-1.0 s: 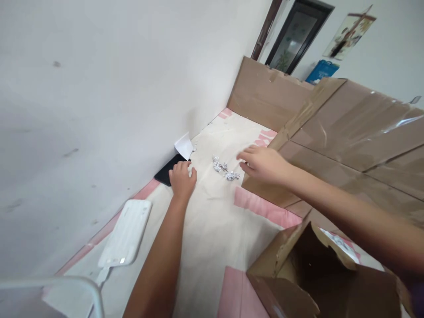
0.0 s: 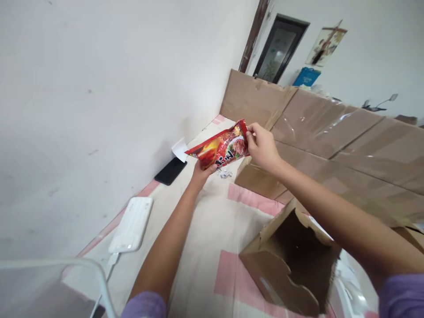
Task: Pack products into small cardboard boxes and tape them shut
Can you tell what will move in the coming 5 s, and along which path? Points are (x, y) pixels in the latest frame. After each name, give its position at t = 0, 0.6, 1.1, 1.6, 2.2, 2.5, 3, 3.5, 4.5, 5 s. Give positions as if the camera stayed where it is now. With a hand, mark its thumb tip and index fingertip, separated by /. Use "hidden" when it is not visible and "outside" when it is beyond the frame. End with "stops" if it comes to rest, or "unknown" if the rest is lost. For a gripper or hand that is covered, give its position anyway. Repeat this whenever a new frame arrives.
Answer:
small cardboard box: (291, 258) (291, 258) (292, 258) (290, 259) (288, 267) (302, 282) (319, 291) (313, 277) (299, 261) (299, 261)
red noodle packet: (222, 148) (408, 187) (309, 247) (288, 253) (264, 259) (264, 259) (264, 259) hidden hidden hidden
left hand: (218, 161)/(213, 154) (294, 238)/(279, 191) (272, 241)/(278, 239) (275, 241)/(275, 240) (285, 239)/(286, 233) (288, 236)/(282, 216) (313, 258)/(304, 252) outside/(327, 282) outside/(352, 278) outside/(352, 277)
right hand: (249, 132)/(243, 133) (363, 220)/(368, 200) (331, 249)/(313, 239) unknown

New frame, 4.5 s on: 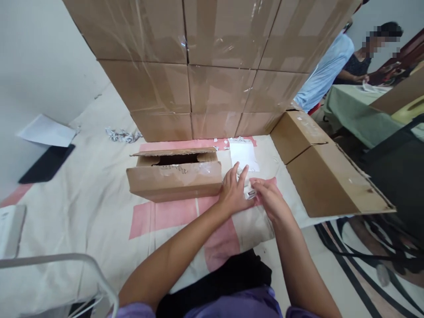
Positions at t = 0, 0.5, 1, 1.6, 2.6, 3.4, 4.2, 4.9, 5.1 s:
small cardboard box: (176, 175) (176, 175) (176, 175) (176, 175) (176, 169) (176, 169) (175, 168) (186, 171) (186, 171)
strip of clear tape: hidden (251, 203) (252, 203) (254, 209) (172, 166) (174, 164) (204, 167) stops
left hand: (256, 198)/(246, 166) (253, 198)/(245, 165) (249, 201)/(245, 170) (262, 210)/(258, 211) (156, 164)/(152, 162) (160, 150)/(156, 155) (159, 153)/(153, 159) (163, 144)/(160, 149) (178, 140)/(175, 146)
right hand: (249, 181)/(252, 188) (252, 201)/(262, 214) (251, 206)/(258, 218) (253, 214)/(255, 221) (212, 171)/(205, 148) (215, 169)/(206, 154) (218, 151)/(214, 149) (222, 151)/(216, 149) (217, 142)/(216, 144)

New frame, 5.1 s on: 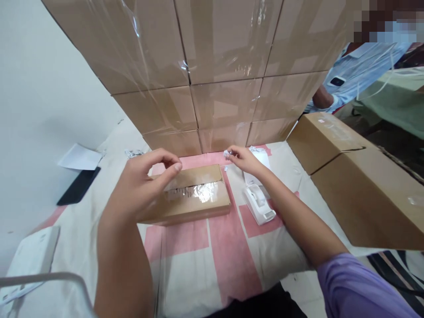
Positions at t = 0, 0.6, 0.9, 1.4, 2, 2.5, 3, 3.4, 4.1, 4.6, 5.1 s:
small white sticker: (227, 154) (215, 161) (215, 163) (210, 166) (205, 160) (211, 165) (213, 164) (207, 162) (213, 166) (237, 149) hidden
left hand: (181, 165)/(179, 171) (212, 170)/(211, 177) (216, 172)/(211, 181) (210, 170)/(202, 182) (205, 165)/(201, 176) (211, 168)/(206, 178) (213, 167)/(209, 177) (208, 164)/(202, 176) (214, 168)/(209, 178) (208, 167)/(207, 159) (205, 165)/(204, 163)
right hand: (226, 156)/(225, 158) (219, 165)/(222, 166) (218, 166)/(221, 167) (222, 158)/(224, 162) (241, 152)/(231, 152) (237, 149)/(232, 147) (216, 166)/(217, 163) (223, 157)/(225, 161) (235, 169)/(226, 168) (235, 153)/(235, 159) (250, 164)/(251, 166)

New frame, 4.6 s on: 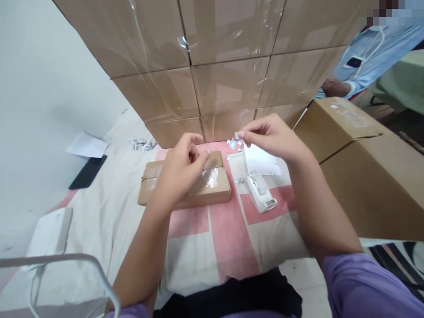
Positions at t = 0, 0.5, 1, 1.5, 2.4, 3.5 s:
small cardboard box: (188, 184) (188, 184) (188, 184) (188, 184) (188, 184) (189, 175)
left hand: (207, 152)/(207, 145) (205, 150)/(204, 149) (207, 150)/(206, 153) (206, 149)/(206, 154) (206, 150)/(205, 155) (198, 151)/(197, 155)
right hand: (236, 138)/(237, 146) (253, 154)/(254, 156) (253, 151)/(254, 154) (254, 149)/(252, 151) (255, 147)/(254, 146) (224, 178)/(220, 181)

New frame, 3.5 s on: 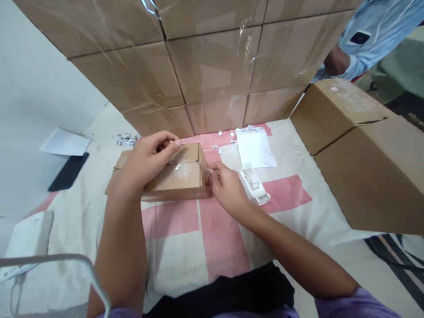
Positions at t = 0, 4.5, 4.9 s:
small cardboard box: (166, 173) hidden (129, 183)
strip of clear tape: (179, 170) hidden (129, 183)
left hand: (180, 144)/(181, 149) (97, 141)/(107, 134) (106, 173)/(108, 156)

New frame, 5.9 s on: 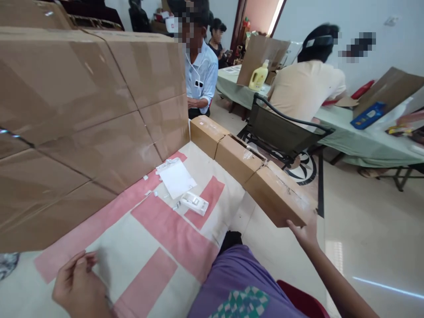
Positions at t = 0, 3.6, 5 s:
small cardboard box: (282, 194) (244, 160) (244, 160)
green canister: hidden outside (116, 249)
small cardboard box: hidden outside (151, 248)
left hand: (87, 256)/(86, 256) outside (122, 277)/(74, 245)
right hand: (284, 218)/(303, 207) outside (181, 212)/(170, 209)

